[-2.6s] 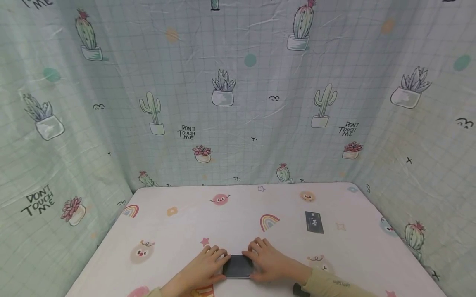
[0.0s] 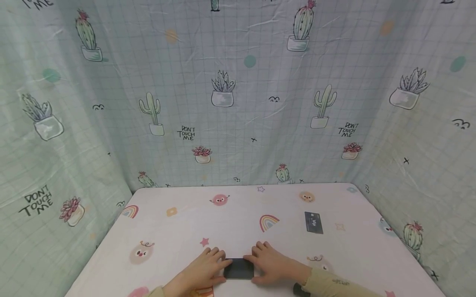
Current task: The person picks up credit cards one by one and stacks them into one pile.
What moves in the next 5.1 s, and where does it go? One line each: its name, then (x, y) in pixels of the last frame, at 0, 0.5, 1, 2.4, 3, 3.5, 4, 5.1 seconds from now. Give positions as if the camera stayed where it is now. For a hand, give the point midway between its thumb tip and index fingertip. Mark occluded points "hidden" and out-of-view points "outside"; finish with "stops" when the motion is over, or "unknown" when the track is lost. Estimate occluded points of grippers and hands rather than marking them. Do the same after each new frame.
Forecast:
left hand: (228, 273) (228, 274) (229, 273) (229, 272) (229, 269) (233, 262) (241, 255) (261, 248)
right hand: (245, 271) (245, 271) (245, 271) (252, 270) (256, 268) (264, 264) (272, 259) (291, 244)

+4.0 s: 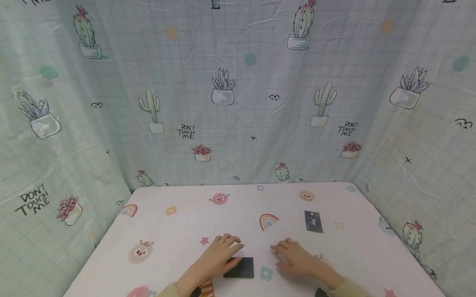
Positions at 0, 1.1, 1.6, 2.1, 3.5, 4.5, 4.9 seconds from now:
left hand: (241, 254) (261, 247) (271, 247) (279, 246) (289, 240) (294, 234) (295, 231)
right hand: (272, 258) (291, 243) (299, 237) (305, 234) (306, 221) stops

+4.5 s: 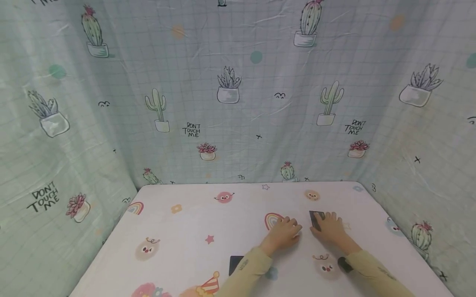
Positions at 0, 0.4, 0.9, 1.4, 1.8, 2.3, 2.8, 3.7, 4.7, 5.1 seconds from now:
dark VIP card: (318, 220) (312, 222) (308, 226) (307, 230) (307, 229) (308, 229) (307, 230) stops
right hand: (313, 222) (310, 223) (308, 227) (306, 230) (308, 231) (310, 232) stops

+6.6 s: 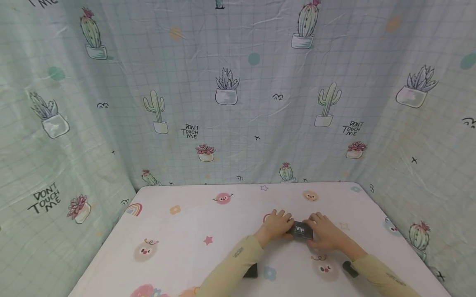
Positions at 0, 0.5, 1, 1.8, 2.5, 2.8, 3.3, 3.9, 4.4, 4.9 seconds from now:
dark VIP card: (300, 230) (299, 230) (296, 230) (290, 236) (283, 239) (280, 240) (275, 242) (270, 243) (263, 244) (254, 248)
left hand: (291, 230) (289, 230) (287, 231) (280, 234) (274, 239) (271, 240) (266, 242) (261, 244) (254, 245) (245, 249)
right hand: (304, 234) (303, 233) (301, 233) (294, 238) (287, 241) (285, 242) (280, 244) (275, 245) (268, 246) (262, 250)

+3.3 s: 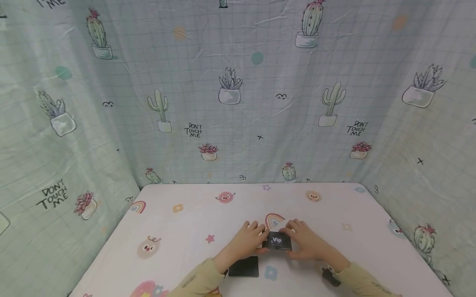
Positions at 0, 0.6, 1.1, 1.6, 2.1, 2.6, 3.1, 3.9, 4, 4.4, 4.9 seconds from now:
dark VIP card: (277, 241) (272, 242) (264, 243) (255, 247) (252, 252) (249, 257) (247, 261) (245, 265) stops
left hand: (267, 241) (263, 243) (256, 244) (247, 247) (243, 253) (240, 259) (237, 264) (234, 267) stops
right hand: (282, 243) (277, 245) (269, 245) (264, 248) (260, 254) (257, 258) (254, 263) (252, 267) stops

